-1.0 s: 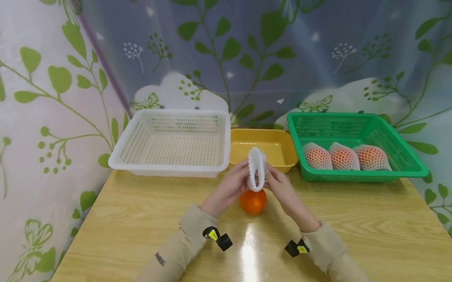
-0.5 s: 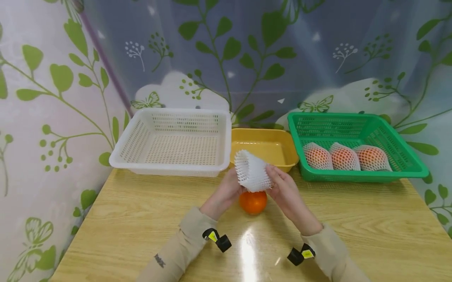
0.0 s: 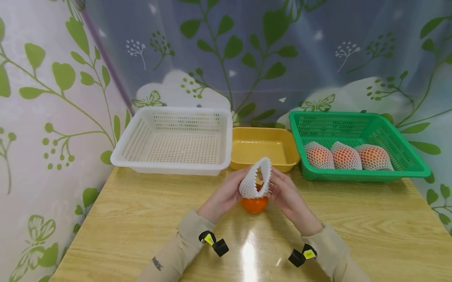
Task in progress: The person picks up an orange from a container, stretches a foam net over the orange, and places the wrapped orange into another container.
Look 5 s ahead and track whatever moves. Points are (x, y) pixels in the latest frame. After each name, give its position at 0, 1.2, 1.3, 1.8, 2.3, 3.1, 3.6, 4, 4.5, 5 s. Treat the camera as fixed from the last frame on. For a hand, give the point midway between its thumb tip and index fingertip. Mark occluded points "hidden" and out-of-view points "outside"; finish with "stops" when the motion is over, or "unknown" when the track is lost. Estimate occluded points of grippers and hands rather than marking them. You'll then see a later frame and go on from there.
white foam net sleeve: (256, 180) (253, 196) (251, 194) (250, 194) (251, 197) (249, 176) (253, 181) (256, 183) (299, 158) hidden
orange: (254, 201) (253, 200) (252, 198) (251, 195) (250, 195) (247, 174) (253, 181) (258, 184) (300, 158) hidden
left hand: (254, 168) (242, 183) (241, 182) (242, 174) (245, 177) (244, 165) (251, 170) (255, 172) (247, 167) unknown
right hand: (263, 170) (262, 185) (262, 183) (258, 181) (259, 178) (271, 171) (255, 177) (254, 179) (298, 151) unknown

